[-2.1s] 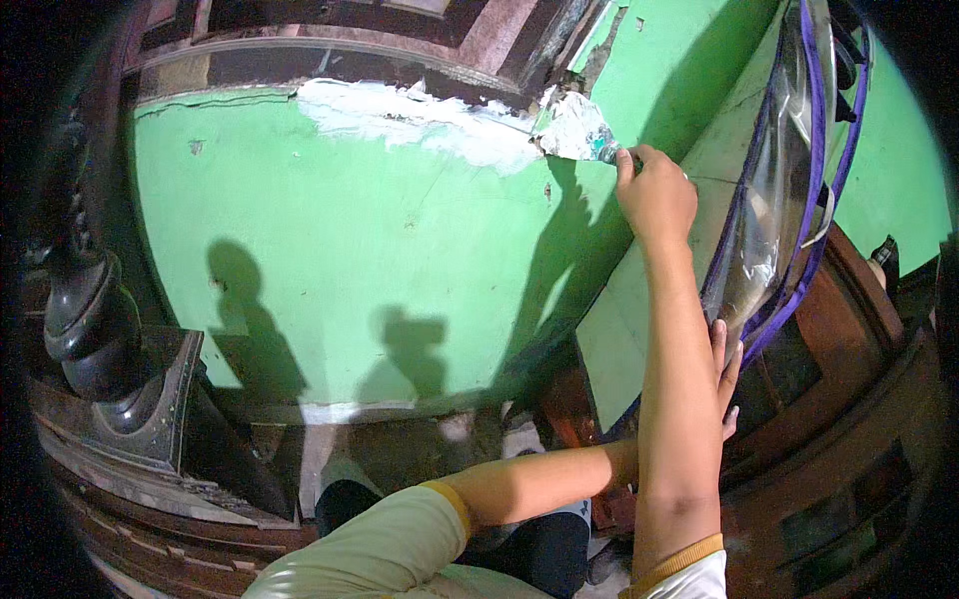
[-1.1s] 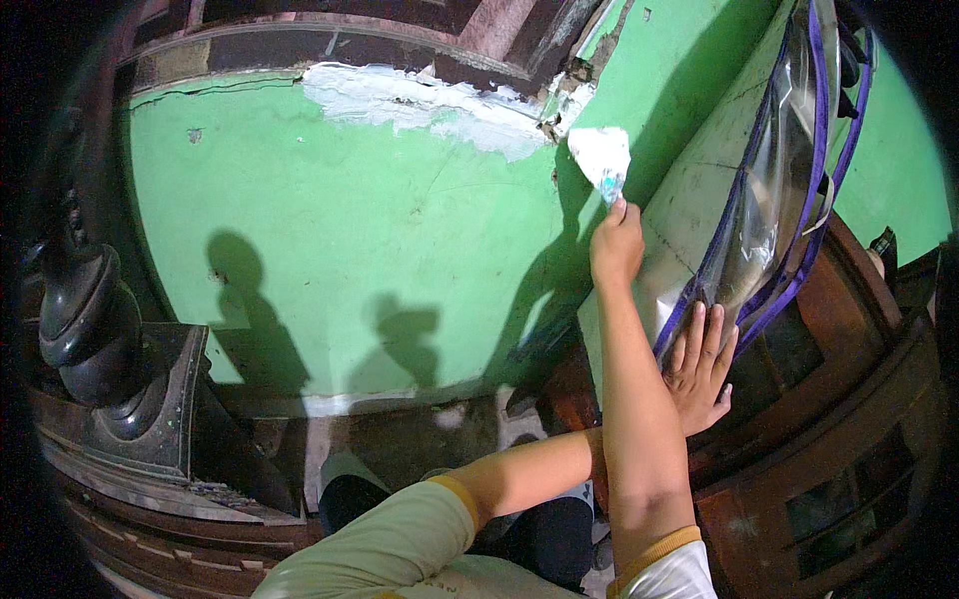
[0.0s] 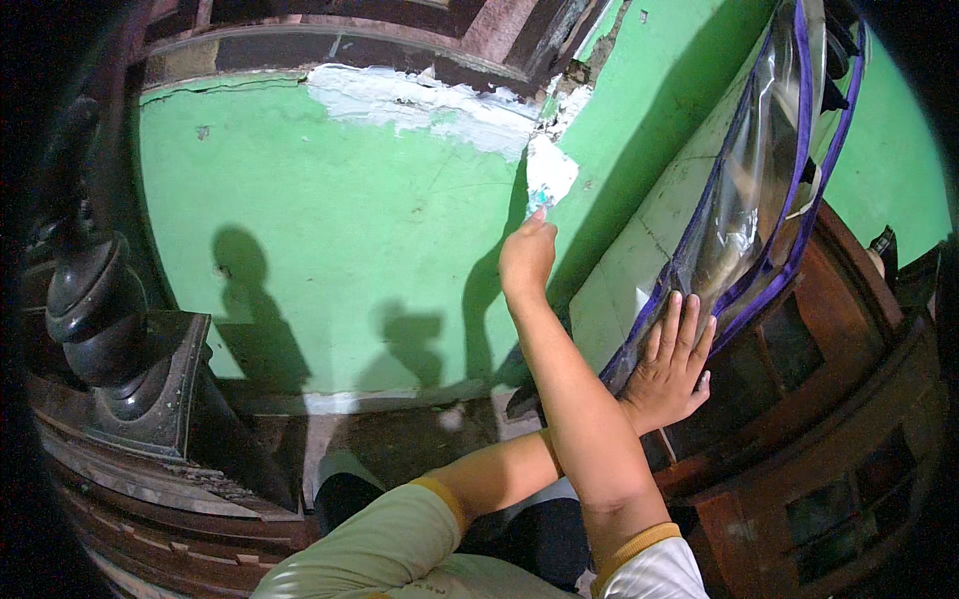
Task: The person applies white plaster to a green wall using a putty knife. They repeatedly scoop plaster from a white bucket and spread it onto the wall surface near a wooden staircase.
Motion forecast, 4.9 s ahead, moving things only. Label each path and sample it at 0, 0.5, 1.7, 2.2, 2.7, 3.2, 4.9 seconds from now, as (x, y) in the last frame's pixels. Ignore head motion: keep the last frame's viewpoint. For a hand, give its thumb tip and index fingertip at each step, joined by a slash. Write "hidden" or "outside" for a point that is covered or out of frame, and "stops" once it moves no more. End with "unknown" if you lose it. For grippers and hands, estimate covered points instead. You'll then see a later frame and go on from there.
putty knife with teal handle: (542, 190) (524, 184) (510, 195) (538, 206) (549, 211) (560, 229) (500, 257)
clear shoe organizer with purple trim: (760, 195) (765, 201) (756, 206) (768, 212) (758, 211) (766, 221) (745, 215)
left hand: (706, 378)/(708, 313) (706, 382)/(709, 318) (696, 388)/(702, 324) (694, 392)/(704, 329) (692, 396)/(699, 333) (694, 401)/(701, 338) (671, 406)/(685, 350)
right hand: (538, 211)/(533, 228) (516, 207)/(511, 221) (503, 213)/(493, 232) (528, 215)/(501, 223) (530, 225)/(523, 232) (525, 248)/(568, 247) (462, 289)/(520, 268)

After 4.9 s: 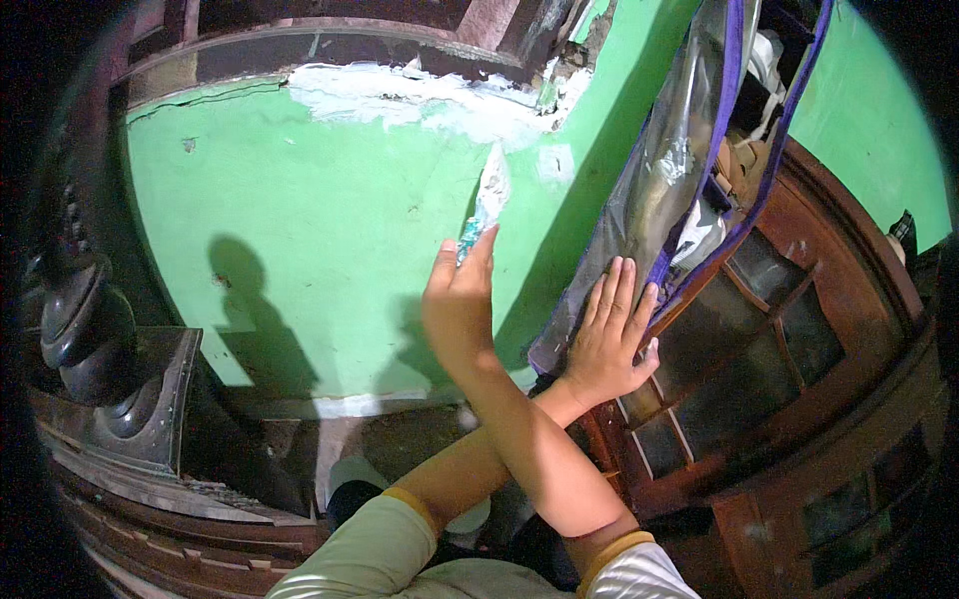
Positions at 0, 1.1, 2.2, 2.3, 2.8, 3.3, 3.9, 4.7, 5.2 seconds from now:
putty knife with teal handle: (479, 216) (498, 167) (508, 239) (509, 256) (533, 413) (522, 468) (510, 500) (491, 436) (435, 449)
small white plaster bucket: (466, 514) (466, 514) (466, 514) (466, 514) (466, 514) (464, 510) (464, 512) (457, 457) (447, 446)
clear shoe organizer with purple trim: (704, 172) (692, 153) (699, 171) (696, 167) (593, 280) stops
left hand: (651, 342)/(654, 280) (643, 343)/(645, 285) (617, 341)/(609, 286) (614, 344)/(606, 289) (385, 413)/(380, 407) (440, 505)/(433, 503) (439, 509)/(429, 502) (414, 460)/(408, 448) (401, 446)/(399, 437)
right hand: (448, 245)/(498, 226) (460, 197)/(516, 168) (477, 289)/(527, 235) (483, 324)/(532, 259) (545, 461)/(545, 430) (542, 478)/(540, 485) (525, 499)/(527, 496) (490, 427)/(501, 424) (433, 466)/(437, 448)

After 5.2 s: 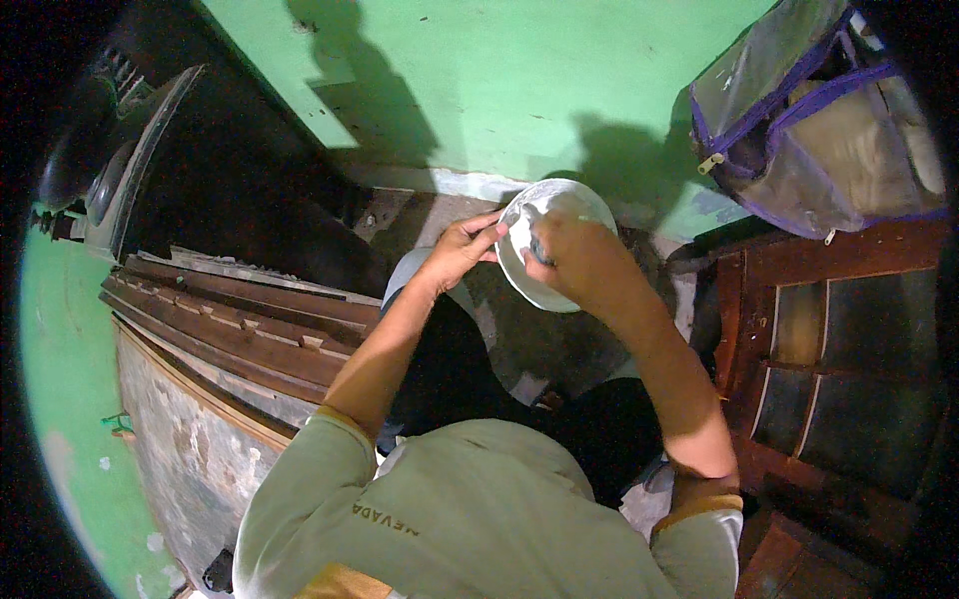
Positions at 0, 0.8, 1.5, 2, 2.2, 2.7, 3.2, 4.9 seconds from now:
putty knife with teal handle: (535, 240) (553, 250) (535, 228) (541, 222) (544, 192) (539, 192) (550, 199) (534, 222)
small white plaster bucket: (554, 244) (541, 224) (532, 216) (537, 215) (541, 210) (533, 207) (519, 204) (510, 211)
left hand: (504, 226)/(509, 217) (489, 201)/(492, 197) (485, 198)/(485, 183) (490, 195)/(489, 180) (495, 193)/(496, 178) (488, 189)/(489, 172) (481, 188)/(479, 167) (477, 219)/(464, 190)
right hand: (523, 260)/(539, 240) (576, 271)/(576, 240) (546, 248)/(553, 222) (551, 240)/(564, 216) (549, 212)/(561, 185) (534, 209)/(548, 181) (572, 235)/(566, 204) (599, 240)/(583, 235)

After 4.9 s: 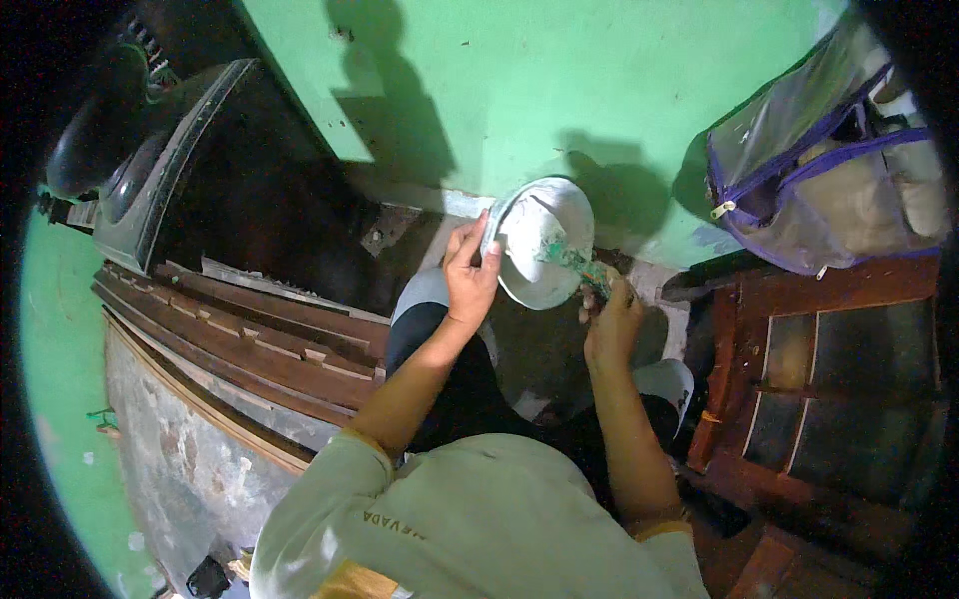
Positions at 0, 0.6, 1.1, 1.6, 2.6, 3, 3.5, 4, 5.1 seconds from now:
putty knife with teal handle: (551, 249) (585, 217) (739, 69) (780, 24) (783, 4) (760, 4) outside outside (788, 8)
small white plaster bucket: (539, 241) (508, 226) (509, 235) stops
left hand: (498, 242)/(486, 213) (447, 229)/(453, 227) (453, 233)/(456, 227) (460, 235)/(462, 226) stops
right hand: (613, 270)/(597, 264) (617, 282)/(602, 266) (727, 131)/(730, 108) (749, 50)/(793, 42) (749, 20)/(795, 18) (722, 32)/(764, 20) (745, 19)/(797, 16) (702, 0)/outside (743, 15)/(788, 23)

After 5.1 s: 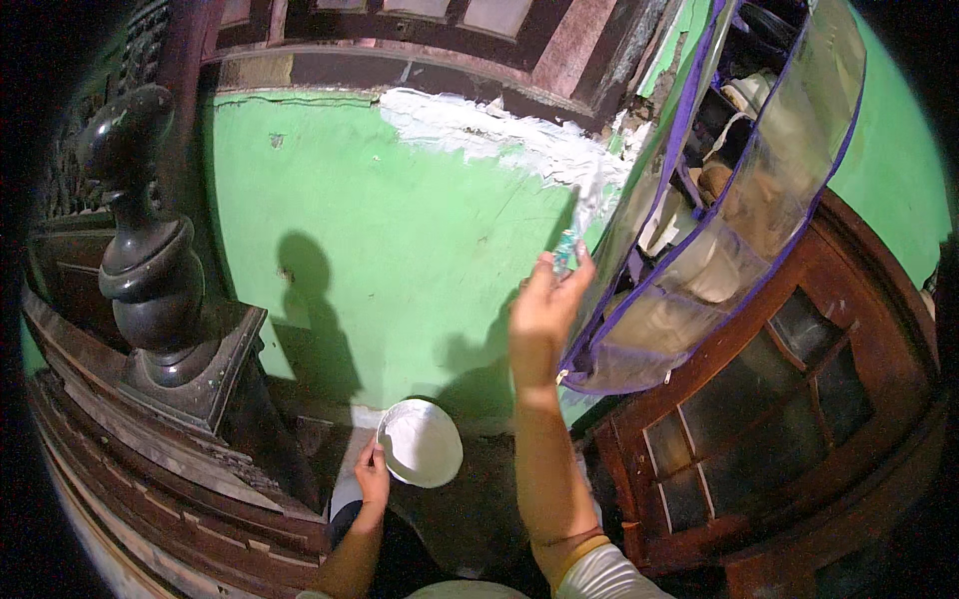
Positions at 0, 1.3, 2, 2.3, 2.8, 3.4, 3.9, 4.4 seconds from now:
putty knife with teal handle: (574, 232) (467, 195) (457, 233) (470, 192) (443, 149) (600, 178) (564, 212) (517, 226)
right hand: (543, 258)/(577, 240) (435, 239)/(488, 190) (434, 272)/(466, 231) (438, 240)/(475, 196) (485, 214)/(453, 156) (639, 237)/(612, 180) (545, 262)/(575, 216) (491, 258)/(524, 227)

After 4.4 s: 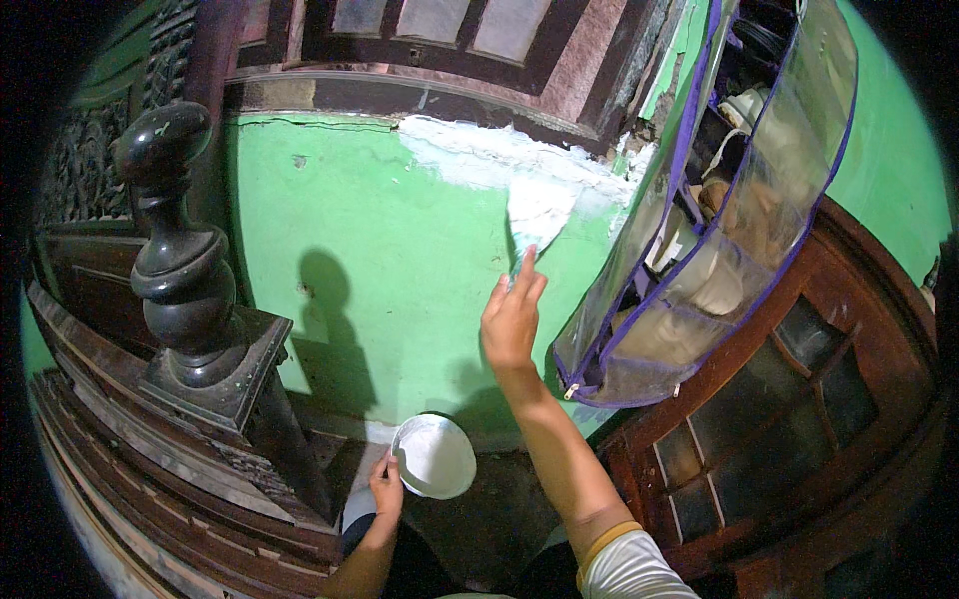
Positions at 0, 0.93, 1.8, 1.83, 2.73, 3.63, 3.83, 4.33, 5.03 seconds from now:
putty knife with teal handle: (529, 244) (510, 210) (447, 442) (447, 443) (431, 416) (450, 412) (422, 441) (401, 434) (456, 424)
small white plaster bucket: (433, 455) (437, 454) (426, 443) (426, 443) (426, 438) (427, 441) (428, 441) (421, 425) (422, 433)
left hand: (392, 459)/(390, 453) (396, 457)/(393, 450) (376, 450)/(375, 440) (379, 451)/(375, 440) (401, 451)/(391, 432) (381, 436)/(381, 425) (381, 438)/(383, 428) (374, 433)/(374, 418) (384, 435)/(376, 413)
right hand: (504, 275)/(536, 244) (481, 252)/(513, 220) (463, 446)/(470, 445) (461, 446)/(469, 446) (431, 412)/(446, 423) (451, 416)/(461, 420) (438, 445)/(446, 447) (411, 459)/(417, 458) (472, 436)/(470, 418)

